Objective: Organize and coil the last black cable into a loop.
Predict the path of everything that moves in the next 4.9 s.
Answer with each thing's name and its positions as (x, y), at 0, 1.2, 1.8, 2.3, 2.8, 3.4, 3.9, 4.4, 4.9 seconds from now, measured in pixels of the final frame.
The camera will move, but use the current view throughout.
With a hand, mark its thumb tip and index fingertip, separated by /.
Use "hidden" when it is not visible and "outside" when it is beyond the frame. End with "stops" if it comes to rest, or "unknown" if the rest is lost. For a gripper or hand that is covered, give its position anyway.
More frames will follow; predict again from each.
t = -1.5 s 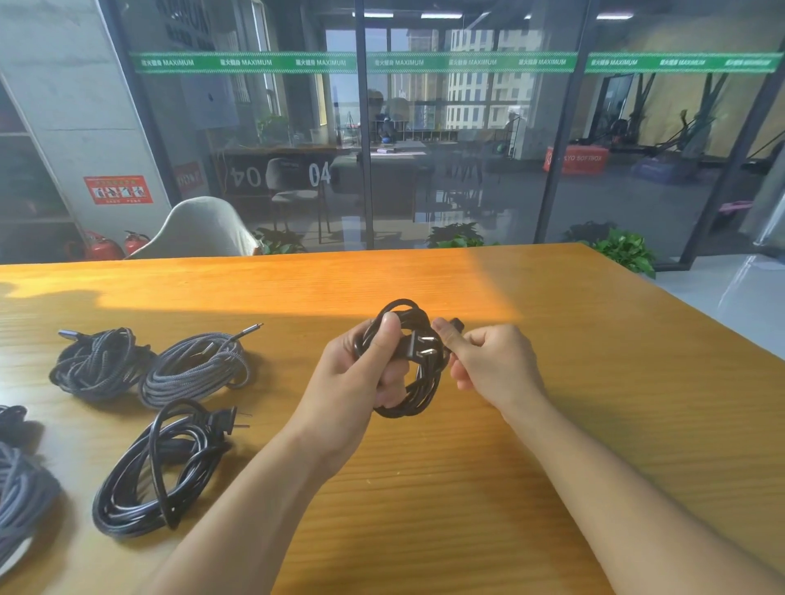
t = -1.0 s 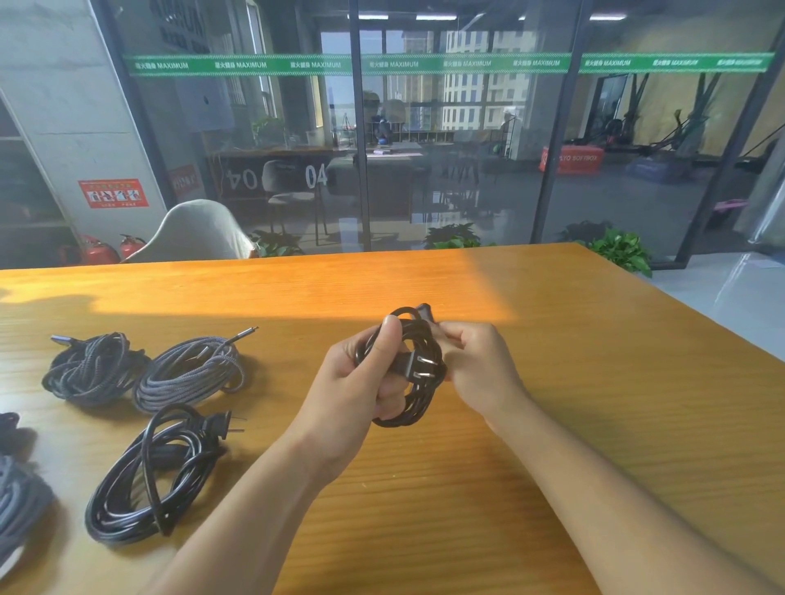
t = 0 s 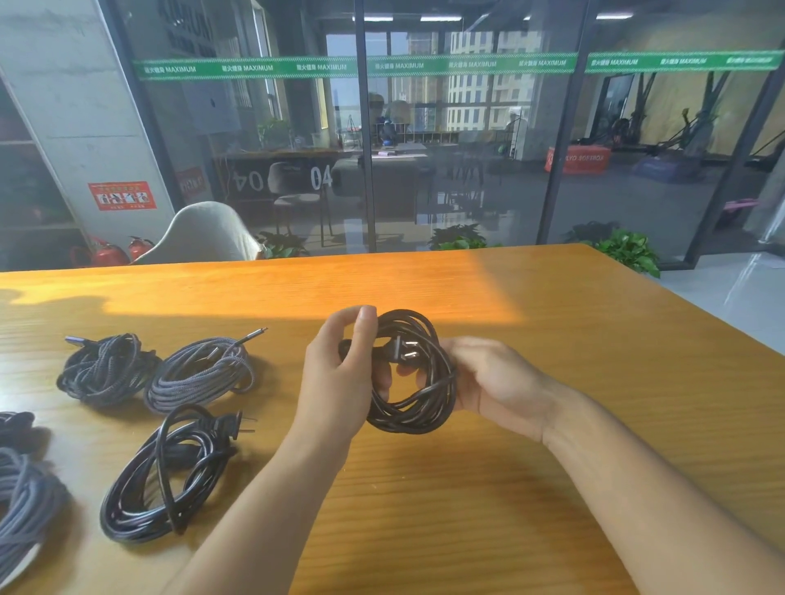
coiled black power cord: (408, 372) (413, 355) (415, 402) (398, 394) (393, 396) (397, 413) stops
left hand: (367, 306)/(382, 310) (407, 343)/(392, 299) (410, 371)/(411, 344) (384, 364)/(373, 338) (376, 379)/(364, 340) (380, 382)/(360, 347) (369, 373)/(336, 351) (203, 290)/(167, 278) outside
right hand: (427, 346)/(399, 370) (409, 346)/(426, 295) (406, 387)/(410, 363) (396, 380)/(401, 330) (402, 384)/(396, 348) (405, 388)/(400, 357) (404, 358)/(410, 343) (234, 275)/(237, 260) outside

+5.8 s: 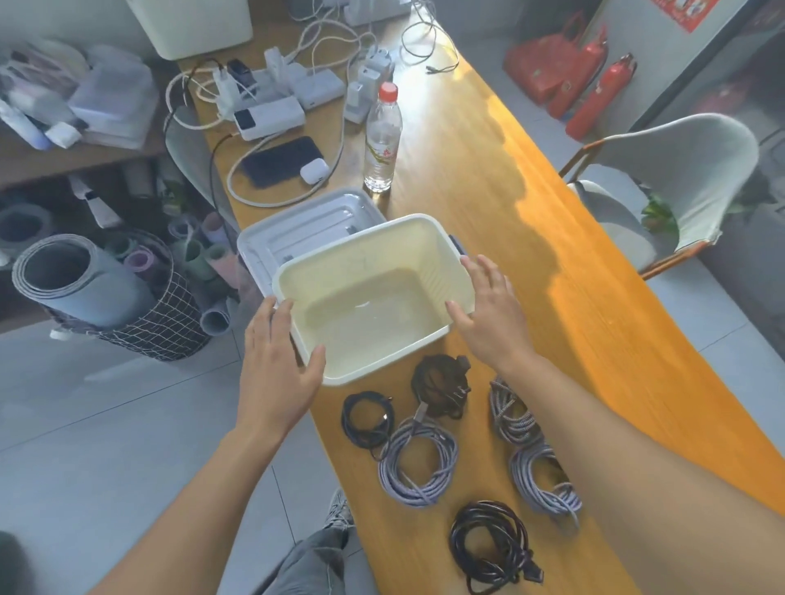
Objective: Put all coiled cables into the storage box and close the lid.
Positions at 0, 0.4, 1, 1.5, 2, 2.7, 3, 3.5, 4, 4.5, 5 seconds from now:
coiled gray cable with metal tip: (543, 478) (543, 478) (543, 478) (543, 478) (543, 478) (543, 478) (543, 478) (543, 478) (543, 478) (561, 498) (596, 504)
cream plastic storage box: (372, 299) (387, 305) (534, 297) (737, 479) outside outside stops
left hand: (317, 349)/(287, 304) (313, 321)/(294, 277) (468, 283)/(469, 226) (672, 434)/(697, 378) (749, 582)/(784, 542) (736, 571)/(751, 512) (631, 535)/(630, 468) (569, 528)/(566, 457) (561, 527)/(559, 443) (578, 548)/(566, 446) (600, 556)/(611, 454)
right hand: (452, 298)/(466, 257) (480, 294)/(488, 256) (663, 340)/(696, 300) outside outside outside outside outside outside outside outside

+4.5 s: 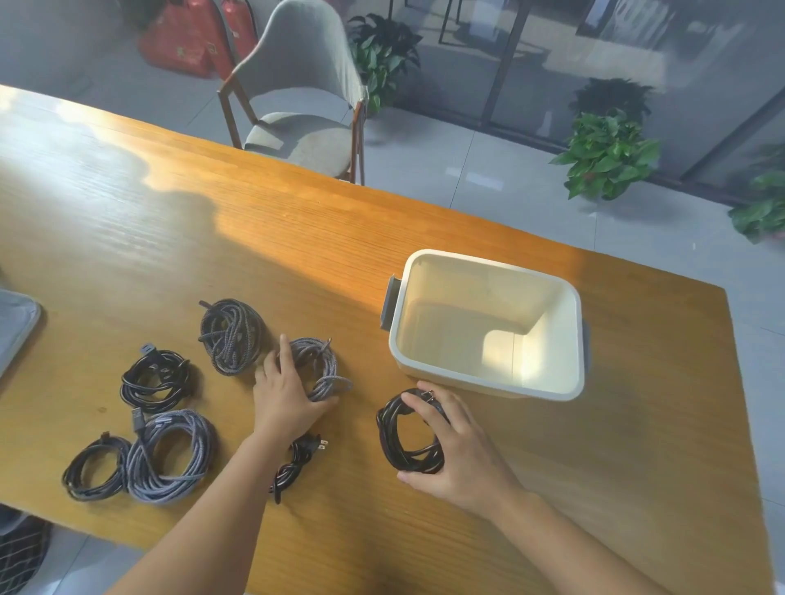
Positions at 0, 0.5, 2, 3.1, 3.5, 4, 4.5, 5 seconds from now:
coiled black power cord: (413, 431) (422, 403) (495, 328) (477, 365) stops
coiled gray cable with metal tip: (309, 371) (305, 356) (457, 319) (423, 349) stops
left hand: (339, 392)/(275, 333) (328, 387)/(274, 314) (462, 355)/(436, 282) (460, 373)/(428, 286) (384, 351)/(345, 279) (232, 374)/(173, 327) (200, 379)/(129, 343) (190, 377)/(140, 349)
right hand: (399, 474)/(405, 393) (403, 450)/(418, 363) (477, 348)/(503, 305) (461, 362)/(481, 321) (391, 339)/(402, 290) (256, 365)/(262, 305) (193, 372)/(205, 297) (218, 357)/(224, 293)

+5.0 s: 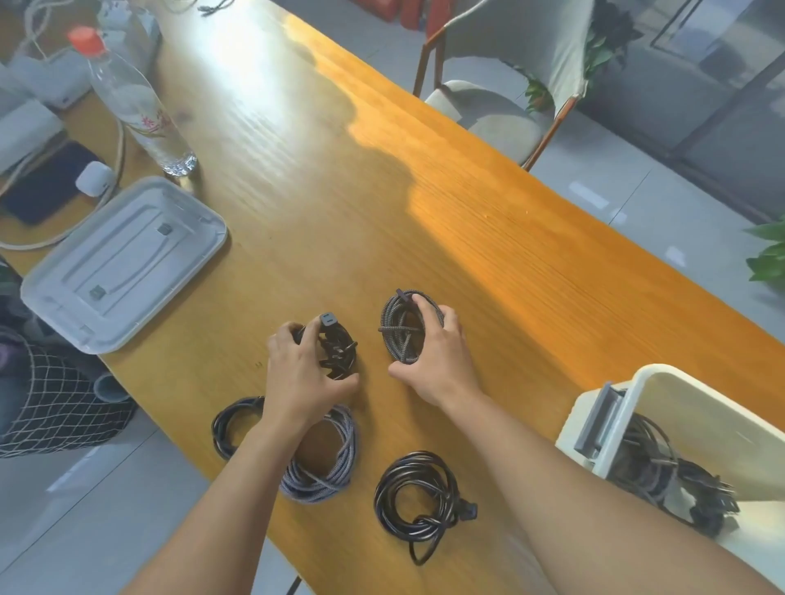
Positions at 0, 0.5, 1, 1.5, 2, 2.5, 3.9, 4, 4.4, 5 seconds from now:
coiled dark gray braided cable: (408, 326) (555, 325) outside (746, 506) (719, 498) (721, 515) stops
coiled black cable with connector: (328, 347) (446, 331) (731, 448) (686, 465) (654, 458) (637, 462) stops
left hand: (357, 373)/(314, 319) (473, 374)/(448, 294) (765, 525)/(729, 396) (698, 515)/(698, 423) (665, 503)/(653, 406) (707, 534)/(700, 428) (354, 488)/(277, 412) (350, 488)/(279, 415) (333, 491)/(261, 442) (360, 488)/(284, 416)
right hand: (391, 363)/(417, 294) (525, 370)/(588, 284) (749, 517)/outside (710, 535)/outside (681, 515)/(751, 459) (734, 525)/outside (376, 546)/(406, 434) (377, 542)/(401, 442) (412, 488)/(406, 466) (390, 563)/(414, 453)

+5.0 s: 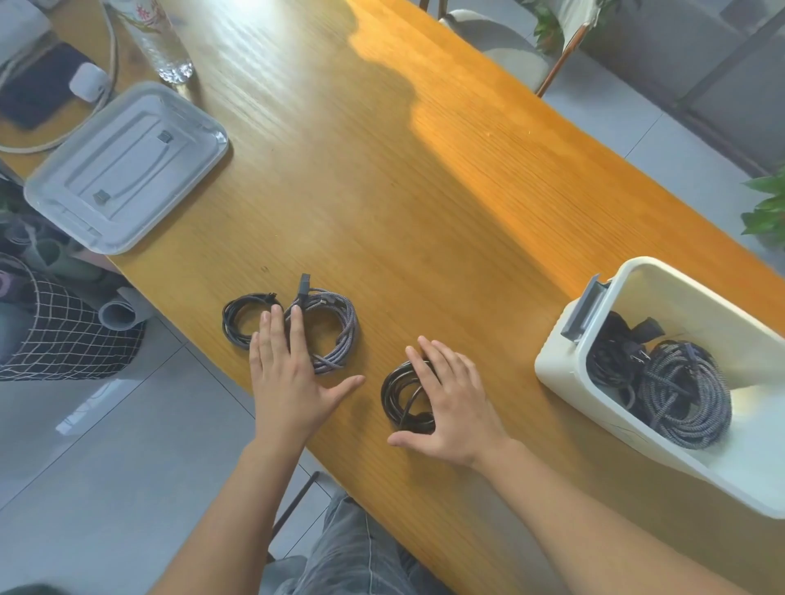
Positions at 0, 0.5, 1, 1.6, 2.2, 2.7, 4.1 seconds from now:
coiled glossy black power cord: (411, 396) (424, 403) (472, 386) outside (749, 390) (745, 386) (728, 390)
large coiled blue-gray cable: (320, 330) (370, 343) (399, 321) (644, 306) (680, 340) (680, 342) (641, 335)
left hand: (363, 371)/(291, 309) (385, 384)/(340, 308) (407, 365)/(366, 282) (616, 364)/(628, 235) (665, 384)/(678, 287) (705, 368)/(646, 287) (590, 308)/(565, 234)
right hand: (389, 432)/(412, 347) (409, 432)/(424, 368) (440, 411)/(464, 342) (704, 377)/outside (675, 379)/(746, 346) (691, 372)/(725, 340) (648, 295)/(660, 259)

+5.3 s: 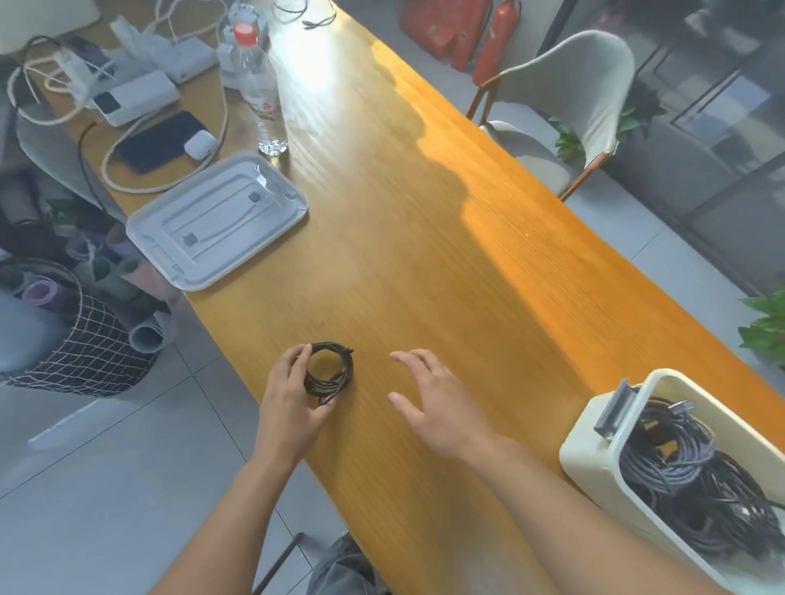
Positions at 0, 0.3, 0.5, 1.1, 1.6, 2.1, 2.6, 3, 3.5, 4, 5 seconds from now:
small coiled thin black cable: (325, 369) (388, 369) (417, 365) (599, 398) (711, 461) (691, 459) hidden hidden hidden hidden hidden
gray plastic box lid: (217, 220) (217, 220) (217, 220) (217, 220) (217, 220) (217, 220) (217, 220) (217, 220) (217, 220) (217, 220) (404, 303)
left hand: (334, 399)/(307, 348) (390, 400)/(371, 340) (421, 398)/(406, 333) (603, 400)/(628, 358) (728, 472)/(726, 420) (716, 484)/(715, 424) (636, 432)/(625, 370) (431, 344)/(414, 290) (269, 302)/(241, 267) (252, 303)/(225, 273) (362, 333)/(364, 332)
right hand: (392, 390)/(392, 351) (410, 374)/(410, 342) (444, 373)/(444, 345) (646, 419)/(653, 388) outside (748, 481)/(743, 459) (658, 406)/(658, 369) (451, 331)/(454, 294) (297, 295)/(297, 267) (280, 284)/(278, 259) (432, 355)/(432, 357)

